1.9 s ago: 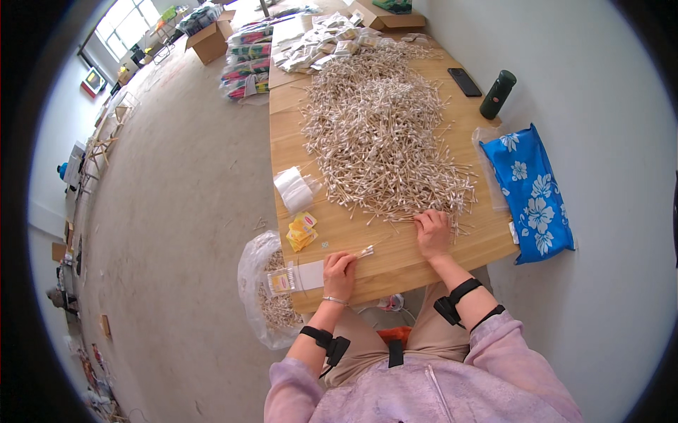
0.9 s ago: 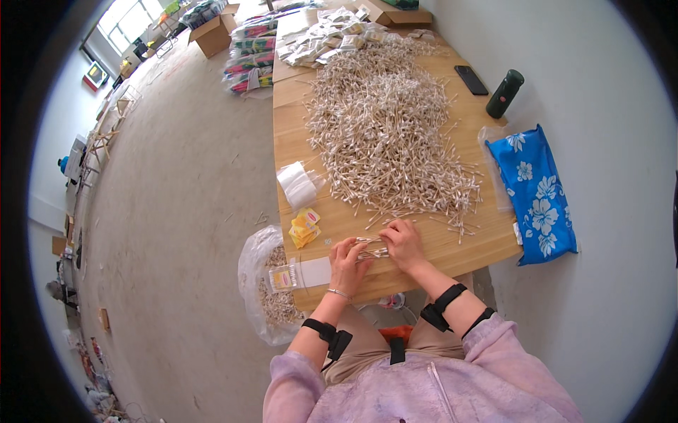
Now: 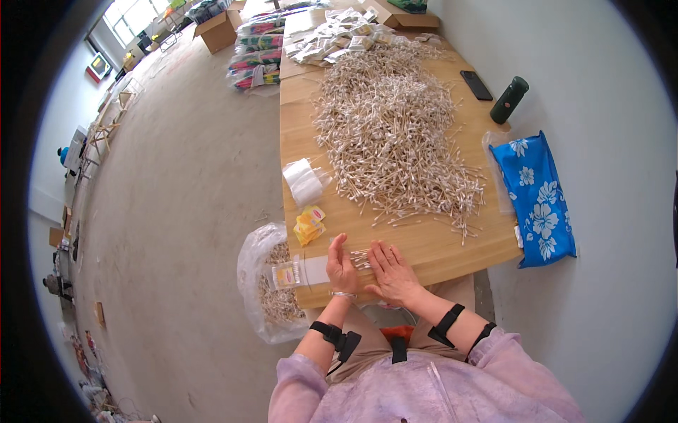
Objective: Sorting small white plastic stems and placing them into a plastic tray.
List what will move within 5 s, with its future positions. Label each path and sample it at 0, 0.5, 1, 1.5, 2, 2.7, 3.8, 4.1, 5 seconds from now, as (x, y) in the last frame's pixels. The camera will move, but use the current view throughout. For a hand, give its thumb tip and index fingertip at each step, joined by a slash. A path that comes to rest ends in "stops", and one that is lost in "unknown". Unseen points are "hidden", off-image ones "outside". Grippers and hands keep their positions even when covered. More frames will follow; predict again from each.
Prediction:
left hand: (345, 252)/(342, 236) (342, 253)/(341, 238) (340, 250)/(337, 233) (340, 245)/(338, 229) (340, 247)/(341, 233) (333, 259)/(331, 244) (338, 258)/(335, 246) (338, 258)/(334, 246) (341, 257)/(343, 255)

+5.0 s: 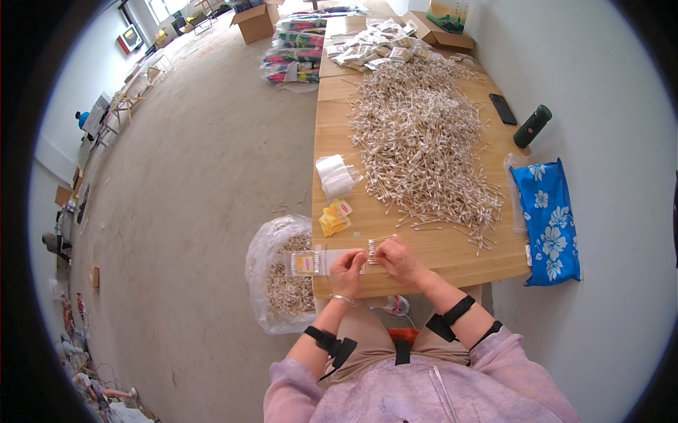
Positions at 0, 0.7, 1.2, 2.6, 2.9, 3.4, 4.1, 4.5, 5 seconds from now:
single cotton swab: hidden hidden (423, 224) (377, 253) (381, 253) (382, 264) hidden hidden hidden
single cotton swab: hidden hidden hidden hidden hidden hidden hidden (410, 221) (390, 247)
left hand: (361, 253)/(362, 251) (331, 263)/(318, 246) (392, 271)/(384, 242) (372, 257)/(378, 256) (376, 262)/(381, 262) (376, 269)/(373, 266) (383, 272)/(381, 251) (380, 266)/(377, 249) (381, 252)/(380, 248)
right hand: (380, 261)/(378, 257) (393, 255)/(390, 242) (431, 234)/(431, 227) (382, 257)/(380, 259) (382, 252)/(378, 254) (394, 265)/(394, 263) (388, 248)/(389, 246) (403, 233)/(402, 229) (396, 246)/(396, 246)

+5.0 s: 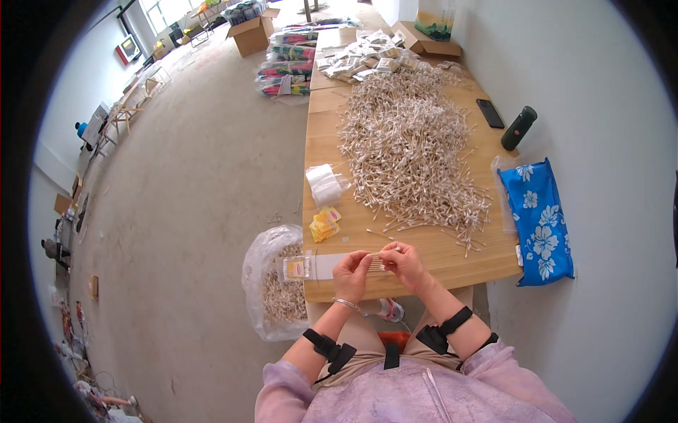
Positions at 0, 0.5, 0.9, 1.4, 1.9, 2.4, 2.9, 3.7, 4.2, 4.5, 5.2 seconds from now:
single cotton swab: (377, 252) (373, 261) (372, 271) (373, 269) (371, 266) hidden hidden hidden hidden hidden hidden
single cotton swab: (378, 234) (378, 234) (378, 234) (378, 234) (378, 234) (377, 235) (369, 251) hidden hidden hidden hidden
single cotton swab: hidden hidden hidden hidden hidden hidden hidden hidden (399, 230) (377, 240) (368, 251)
left hand: (369, 257)/(368, 253) (368, 259)/(367, 255) (365, 268)/(367, 267) (369, 268)/(369, 267) (364, 263)/(366, 261) (349, 254)/(344, 241) (344, 250)/(343, 238) (341, 252)/(346, 241) (333, 255)/(338, 245) stops
right hand: (383, 250)/(383, 251) (376, 264)/(376, 269) (374, 277)/(373, 281) (371, 274)/(373, 280) (372, 272)/(372, 279) (382, 242)/(383, 239) (384, 253)/(380, 249) (404, 239)/(406, 226) (403, 233)/(405, 231) (384, 243)/(384, 241) (384, 259)/(382, 244)

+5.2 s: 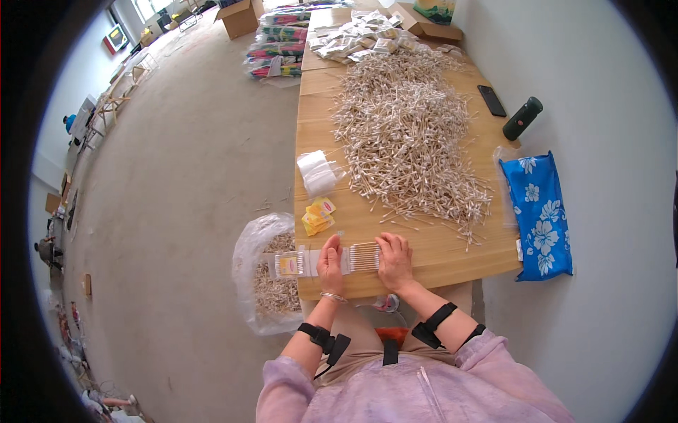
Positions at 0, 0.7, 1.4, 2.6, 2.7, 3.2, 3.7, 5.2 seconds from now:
left hand: (329, 247)/(334, 235) (334, 247)/(338, 234) (332, 247)/(336, 234) (332, 245)/(338, 234) (334, 245)/(340, 234) (342, 243)/(345, 232) (342, 243)/(345, 232) (333, 245)/(340, 235)
right hand: (382, 252)/(380, 237) (374, 248)/(376, 230) (365, 252)/(362, 238) (356, 283)/(365, 244) (357, 283)/(365, 244) (361, 281)/(368, 243) stops

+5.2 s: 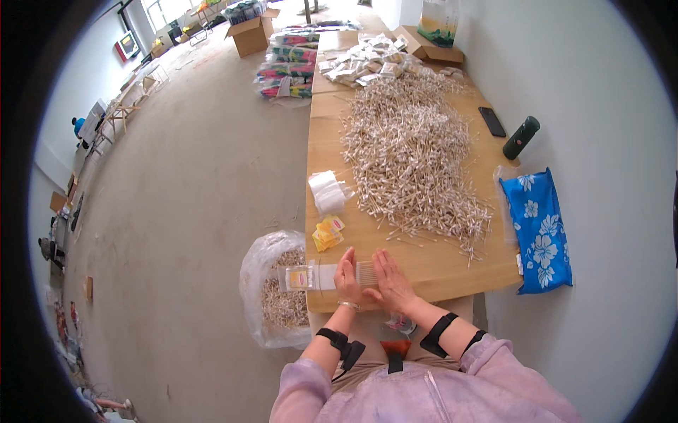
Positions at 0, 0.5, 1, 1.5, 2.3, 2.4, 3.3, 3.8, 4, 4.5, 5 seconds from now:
right hand: (367, 292)/(376, 256) (377, 273)/(376, 255) (379, 268)/(373, 259) (371, 289)/(379, 257) (367, 293)/(378, 258) (369, 292)/(379, 256) (364, 296)/(375, 261) (364, 296)/(375, 260) unknown

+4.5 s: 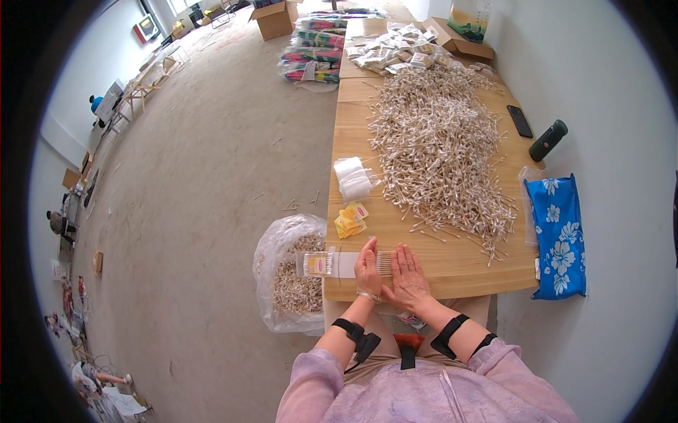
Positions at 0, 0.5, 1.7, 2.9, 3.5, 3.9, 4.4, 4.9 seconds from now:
left hand: (367, 249)/(373, 239) (361, 248)/(370, 239) (359, 249)/(367, 240) (391, 296)/(386, 270) (393, 291)/(385, 266) (394, 289)/(385, 262) (393, 284)/(384, 259) (386, 280)/(383, 257)

